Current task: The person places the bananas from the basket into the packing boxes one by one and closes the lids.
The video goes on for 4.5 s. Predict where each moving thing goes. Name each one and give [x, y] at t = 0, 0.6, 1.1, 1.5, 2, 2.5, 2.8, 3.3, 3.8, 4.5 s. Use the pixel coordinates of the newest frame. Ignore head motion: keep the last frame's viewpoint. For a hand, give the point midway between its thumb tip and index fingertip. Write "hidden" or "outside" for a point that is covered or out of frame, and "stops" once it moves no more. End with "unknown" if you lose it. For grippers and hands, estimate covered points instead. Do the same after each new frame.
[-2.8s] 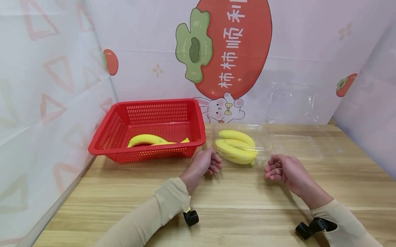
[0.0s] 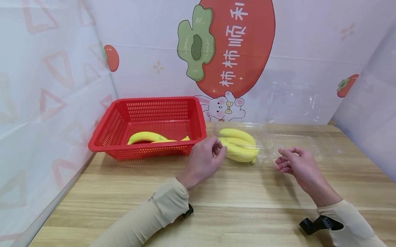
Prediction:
left hand: [224, 150] [212, 138] [187, 134] [149, 128] [107, 128] [95, 129] [93, 131] stops
right hand: [280, 154] [279, 153] [280, 153] [280, 153] [281, 152] [281, 152] [280, 153] [285, 149] [281, 135] [252, 114]

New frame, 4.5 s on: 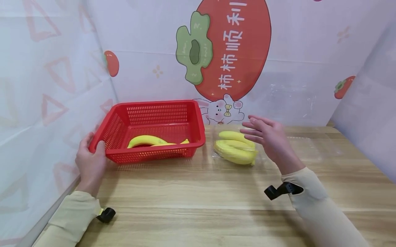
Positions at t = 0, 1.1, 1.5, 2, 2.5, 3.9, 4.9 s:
yellow banana: [165, 144] [165, 144] [165, 144] [165, 144] [165, 144] [165, 144] [157, 146]
right hand: [250, 117] [196, 111] [182, 116] [173, 118] [170, 119] [160, 140] [157, 146]

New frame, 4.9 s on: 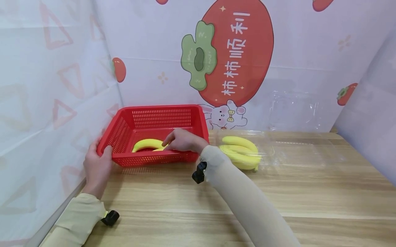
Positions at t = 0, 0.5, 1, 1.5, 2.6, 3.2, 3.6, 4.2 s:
yellow banana: [162, 150] [163, 149] [163, 145] [170, 128] [177, 124] [187, 117] [200, 113] [216, 110]
right hand: [162, 149] [161, 147] [162, 143] [171, 128] [178, 122] [190, 118] [203, 113] [219, 111]

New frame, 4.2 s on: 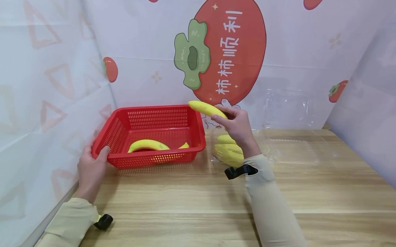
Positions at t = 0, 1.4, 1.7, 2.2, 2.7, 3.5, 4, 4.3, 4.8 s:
yellow banana: [209, 110] [250, 108] [263, 106] [281, 108] [299, 111] [303, 119] [298, 131] [294, 134] [291, 140]
right hand: [213, 110] [255, 108] [269, 107] [290, 109] [311, 113] [312, 120] [301, 131] [298, 135] [296, 139]

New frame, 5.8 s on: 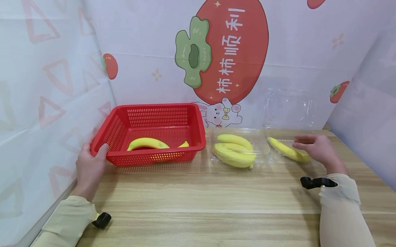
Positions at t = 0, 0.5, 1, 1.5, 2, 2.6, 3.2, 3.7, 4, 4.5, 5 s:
right hand: [295, 141] [301, 129] [299, 128] [298, 128] [294, 123] [281, 117] [258, 113] [242, 112] [233, 111] [218, 110] [200, 111]

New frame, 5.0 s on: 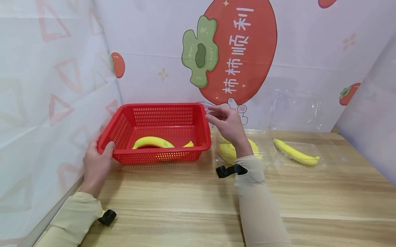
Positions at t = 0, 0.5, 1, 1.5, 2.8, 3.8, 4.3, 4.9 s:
yellow banana: [189, 145] [189, 145] [189, 145] [189, 145] hidden hidden [169, 142] [174, 130]
right hand: [206, 111] [190, 114] [186, 116] [176, 128] [173, 149] [171, 152] [166, 140] [172, 129]

